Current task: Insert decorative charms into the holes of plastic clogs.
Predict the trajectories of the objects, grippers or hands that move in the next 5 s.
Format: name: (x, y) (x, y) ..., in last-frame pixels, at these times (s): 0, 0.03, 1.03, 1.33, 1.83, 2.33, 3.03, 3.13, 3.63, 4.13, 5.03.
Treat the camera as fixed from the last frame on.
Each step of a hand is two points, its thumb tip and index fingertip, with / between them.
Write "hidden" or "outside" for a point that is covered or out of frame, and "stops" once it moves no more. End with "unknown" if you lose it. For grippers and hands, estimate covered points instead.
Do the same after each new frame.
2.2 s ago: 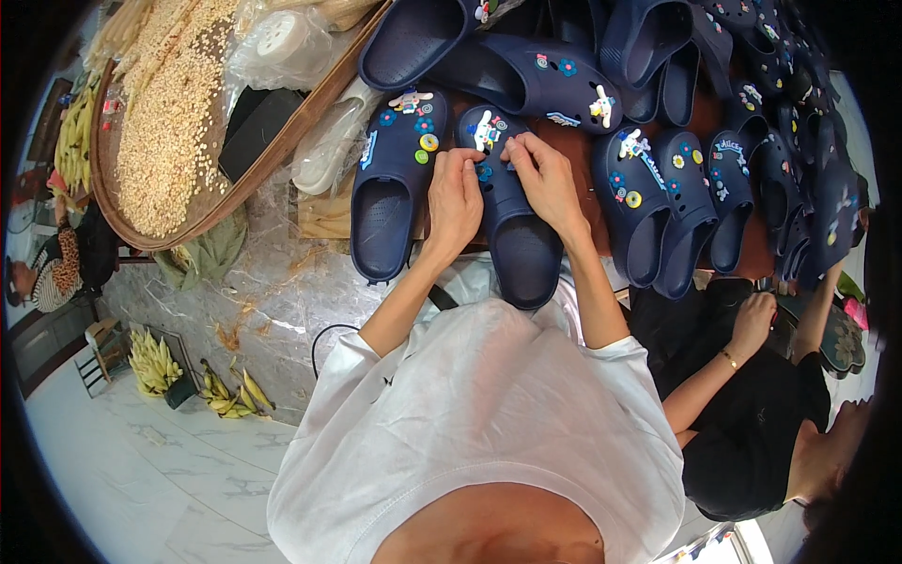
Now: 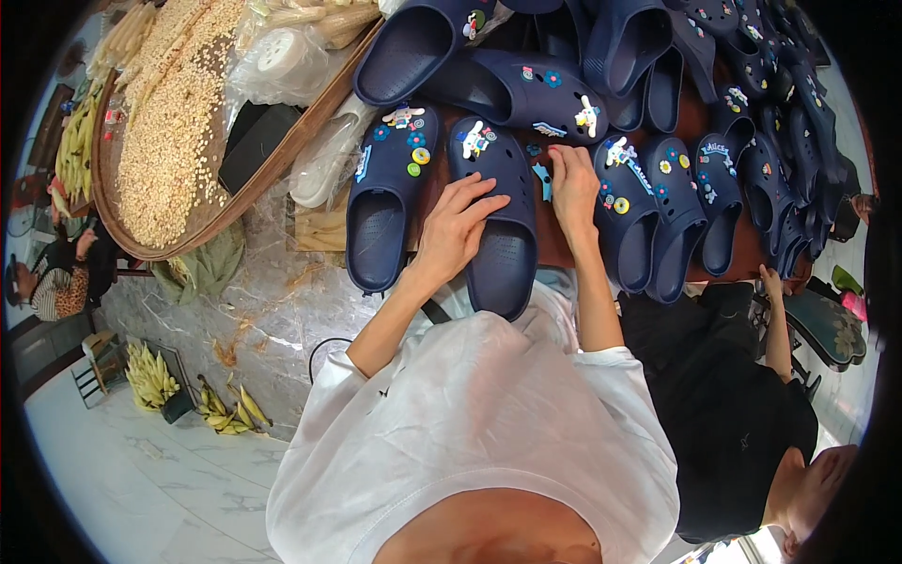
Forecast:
navy plastic clog: (498, 214) (497, 212) (494, 221) (494, 222) (490, 220) (490, 220) (495, 221) (495, 222) (494, 219) (488, 217) (505, 181)
white cartoon bunny charm: (475, 140) (475, 140) (482, 135) (490, 144) (487, 143) (557, 166) hidden hidden hidden (555, 167) hidden
left hand: (475, 219)/(503, 197) (473, 217)/(502, 195) (480, 144)/(474, 116) (490, 153)/(490, 137) (485, 159)/(477, 122) (412, 168)/(412, 142) (475, 228)/(493, 183) (475, 230)/(494, 185) (465, 228)/(483, 184) (455, 238)/(451, 189) (396, 207)/(376, 184)
right hand: (553, 151)/(553, 148) (557, 152)/(557, 147) (506, 154)/(506, 134) (508, 156)/(506, 136) (477, 155)/(476, 146) (559, 164)/(569, 154) (489, 143)/(518, 134) (491, 142)/(520, 134) (535, 153)/(537, 147) (520, 200)/(521, 182) (537, 241)/(556, 193)

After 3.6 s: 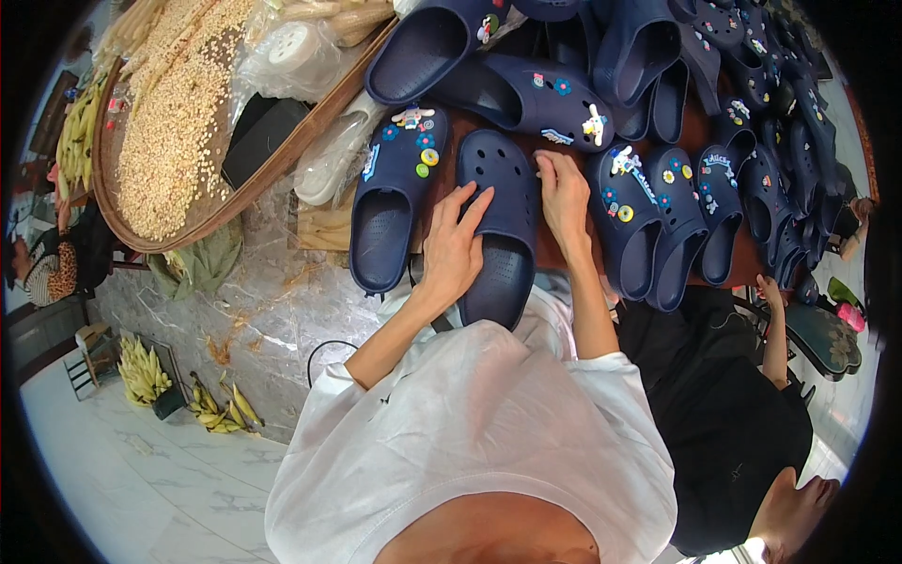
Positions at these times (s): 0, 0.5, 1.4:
navy plastic clog: (499, 226) (494, 223) (511, 188)
left hand: (469, 234)/(488, 190) (458, 243)/(456, 194) (402, 211)/(383, 187)
right hand: (539, 161)/(542, 155) (525, 208)/(526, 190) (540, 248)/(561, 201)

